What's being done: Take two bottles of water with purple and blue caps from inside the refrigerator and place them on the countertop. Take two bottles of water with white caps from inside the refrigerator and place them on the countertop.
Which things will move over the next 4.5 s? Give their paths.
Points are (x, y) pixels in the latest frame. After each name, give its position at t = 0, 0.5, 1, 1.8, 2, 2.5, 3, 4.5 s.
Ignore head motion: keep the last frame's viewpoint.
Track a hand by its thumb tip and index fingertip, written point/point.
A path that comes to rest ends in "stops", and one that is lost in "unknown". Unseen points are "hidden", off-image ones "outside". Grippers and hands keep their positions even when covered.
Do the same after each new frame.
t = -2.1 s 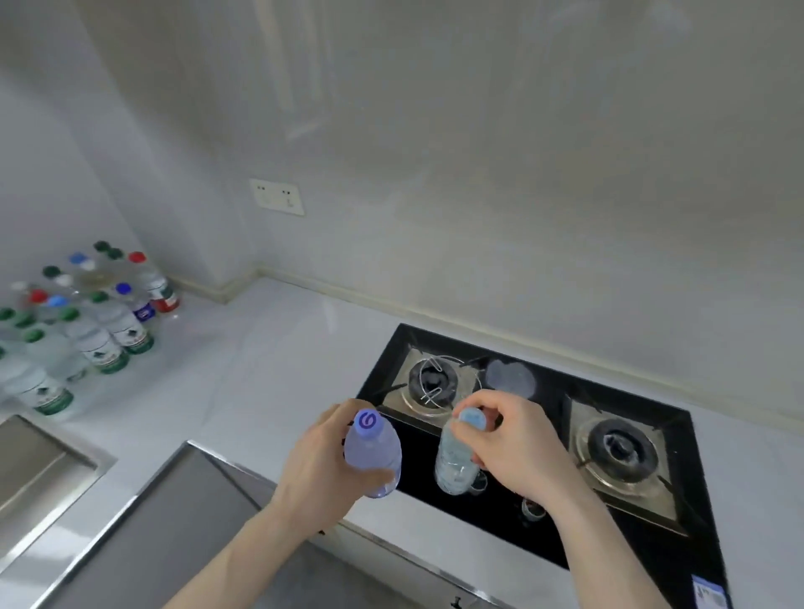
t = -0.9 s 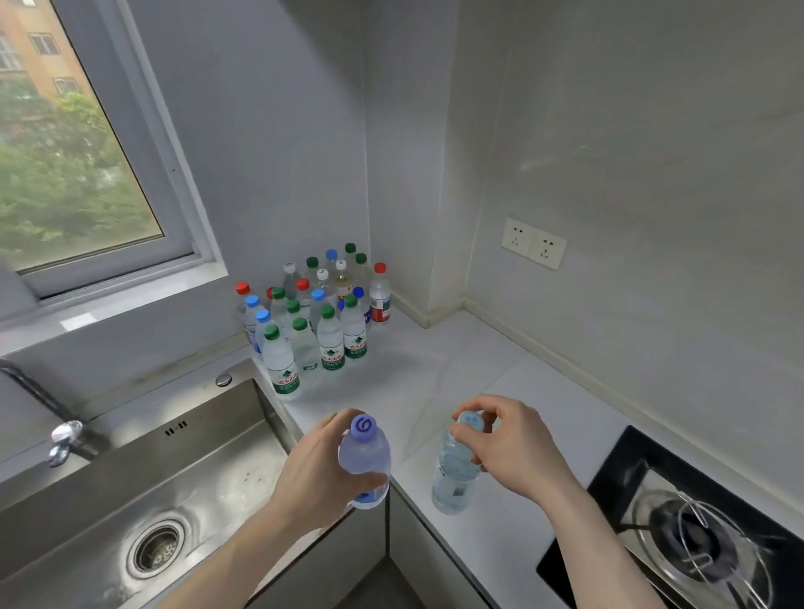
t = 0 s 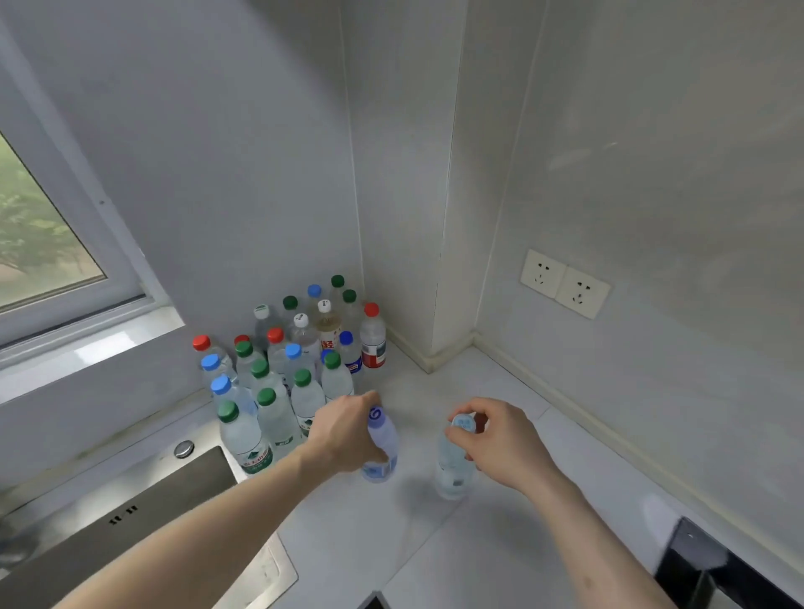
purple bottle with purple cap: (381, 446) (386, 375) (371, 370) (364, 360) (365, 359) (356, 356) (356, 356) hidden
clear bottle with pale blue cap: (456, 460) (439, 388) (418, 354) (388, 347) (389, 346) (379, 341) (379, 341) hidden
left hand: (389, 457)/(375, 418) (376, 383)/(378, 358) (357, 368)/(364, 348) (354, 350)/(365, 336) (355, 355)/(367, 334) (344, 360)/(355, 339) (373, 406)/(387, 384) unknown
right hand: (451, 429)/(453, 428) (439, 371)/(439, 369) (419, 339)/(419, 340) (385, 329)/(387, 327) (389, 329)/(387, 325) (390, 345)/(388, 326) (435, 417)/(438, 385) unknown

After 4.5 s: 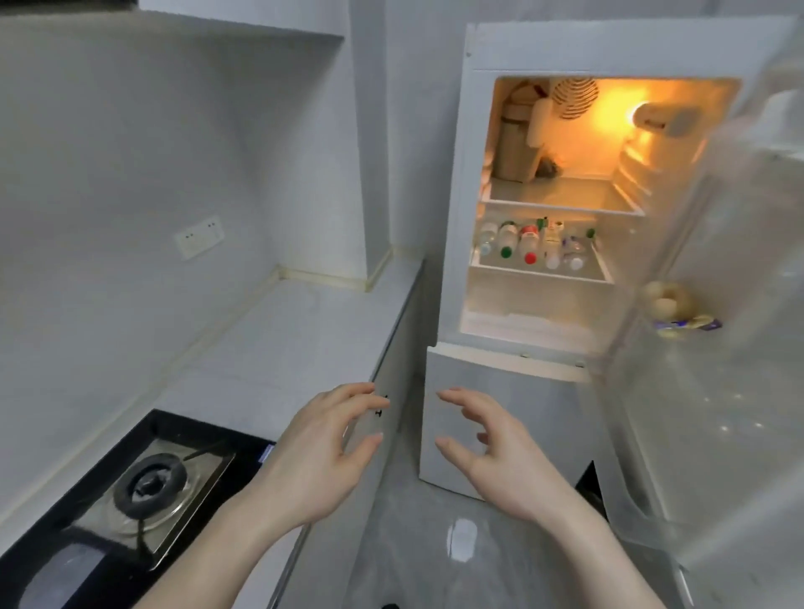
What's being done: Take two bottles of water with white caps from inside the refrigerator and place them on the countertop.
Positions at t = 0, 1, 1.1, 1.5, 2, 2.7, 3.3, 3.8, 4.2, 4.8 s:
white-capped bottle with pale yellow-green label: (553, 245) (553, 245) (553, 245) (553, 245) (553, 245) (553, 245) (561, 243) (555, 240) (519, 253) (397, 322)
white-capped bottle with blue label: (573, 251) (573, 251) (573, 251) (573, 251) (573, 251) (573, 251) (583, 251) (591, 242) (566, 259) (439, 316)
left hand: (376, 431)/(388, 399) (495, 270)/(505, 259) (500, 268)/(510, 256) (525, 250)/(533, 237) (558, 256)/(567, 241) (549, 265)/(571, 251) (548, 269)/(569, 256) (561, 237)/(564, 230) (528, 234)/(530, 226) (404, 290)/(394, 290)
right hand: (437, 437)/(434, 391) (545, 279)/(554, 257) (546, 271)/(556, 251) (558, 244)/(569, 232) (583, 250)/(590, 240) (578, 268)/(578, 255) (572, 271)/(574, 260) (588, 245)/(589, 239) (577, 226)/(578, 225) (442, 290)/(443, 291)

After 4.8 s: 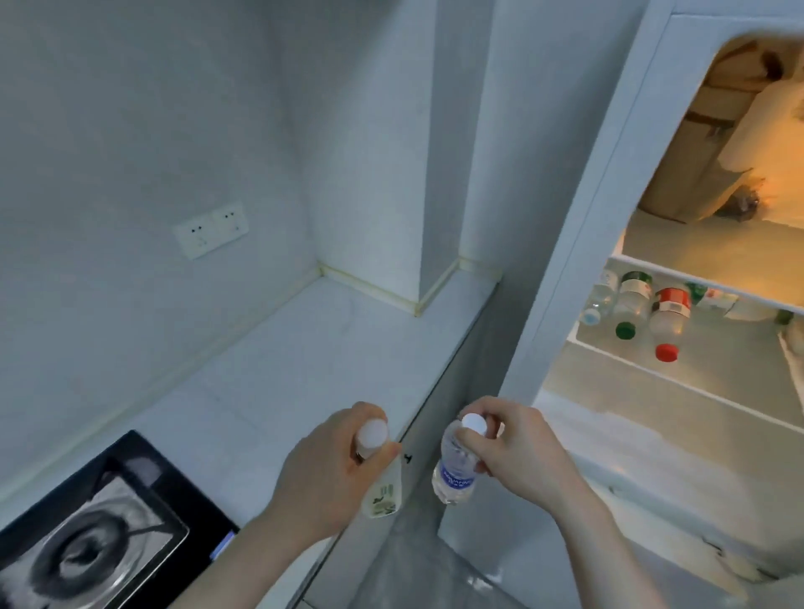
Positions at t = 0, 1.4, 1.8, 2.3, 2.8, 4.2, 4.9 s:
white-capped bottle with blue label: (457, 463) outside hidden hidden hidden hidden hidden
right hand: (468, 434)/(471, 434) outside unknown

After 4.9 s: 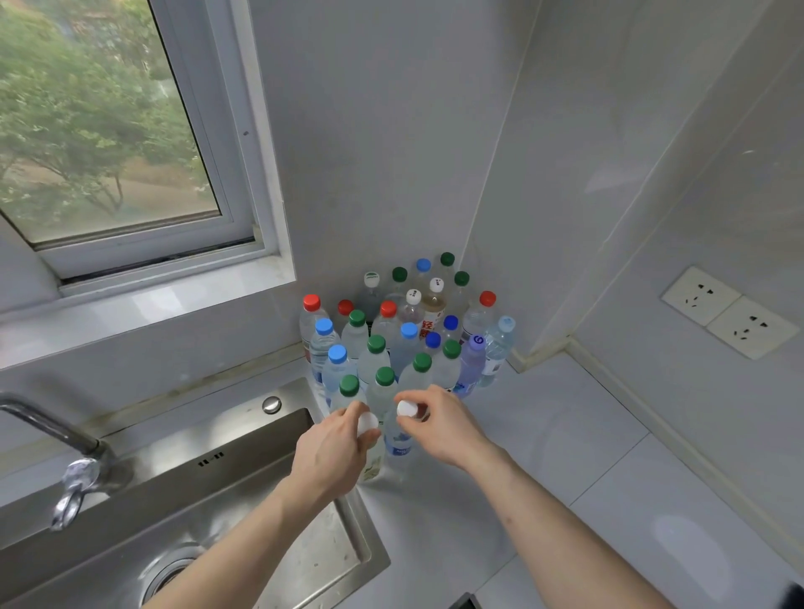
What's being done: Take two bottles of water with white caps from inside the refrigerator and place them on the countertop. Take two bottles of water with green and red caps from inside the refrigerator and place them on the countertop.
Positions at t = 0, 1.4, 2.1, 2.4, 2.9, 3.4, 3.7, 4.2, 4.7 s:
left hand: (379, 418)/(367, 409) outside unknown
right hand: (402, 415)/(395, 395) outside unknown

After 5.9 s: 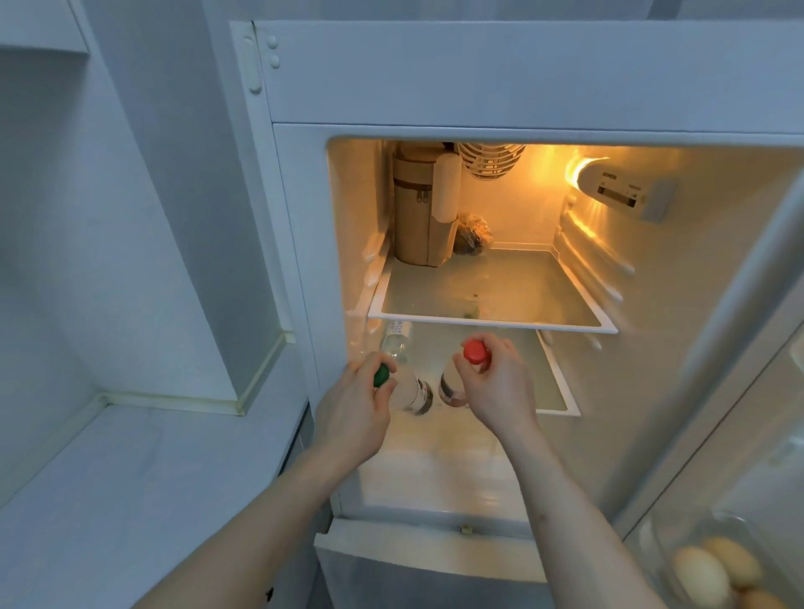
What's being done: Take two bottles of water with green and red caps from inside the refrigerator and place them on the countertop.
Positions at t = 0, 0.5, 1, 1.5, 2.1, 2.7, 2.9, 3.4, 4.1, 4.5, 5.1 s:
green-capped bottle with green and white label: (406, 389) (281, 603) outside hidden hidden hidden hidden hidden hidden hidden hidden
red-capped bottle with red and white label: (457, 378) (385, 525) outside hidden hidden hidden hidden hidden hidden hidden hidden
left hand: (393, 376)/(396, 369) (279, 554)/(271, 549) outside unknown
right hand: (460, 354)/(465, 348) (365, 488)/(367, 474) outside unknown

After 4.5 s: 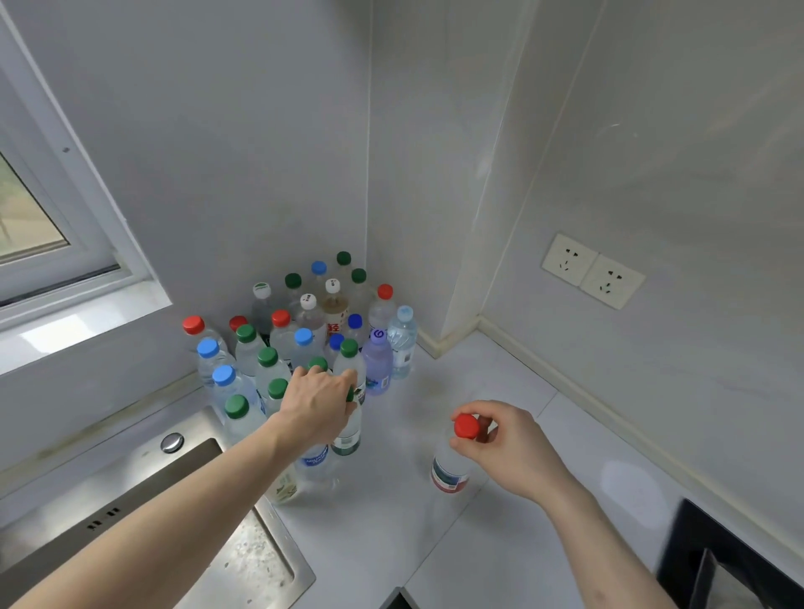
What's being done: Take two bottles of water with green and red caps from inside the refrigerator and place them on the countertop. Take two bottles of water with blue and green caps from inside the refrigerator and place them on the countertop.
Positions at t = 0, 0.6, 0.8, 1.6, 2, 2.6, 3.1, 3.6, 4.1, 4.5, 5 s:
red-capped bottle with red and white label: (455, 457) (386, 406) (377, 403) (366, 401) (366, 401) (366, 401) hidden hidden hidden hidden hidden
left hand: (355, 392)/(345, 385) (346, 387)/(347, 371) (344, 389)/(352, 370) (333, 410)/(350, 384) (418, 446)/(440, 421) outside unknown
right hand: (452, 440)/(453, 422) (385, 391)/(386, 376) (374, 386)/(375, 371) (410, 413)/(413, 379) (496, 490)/(503, 444) outside unknown

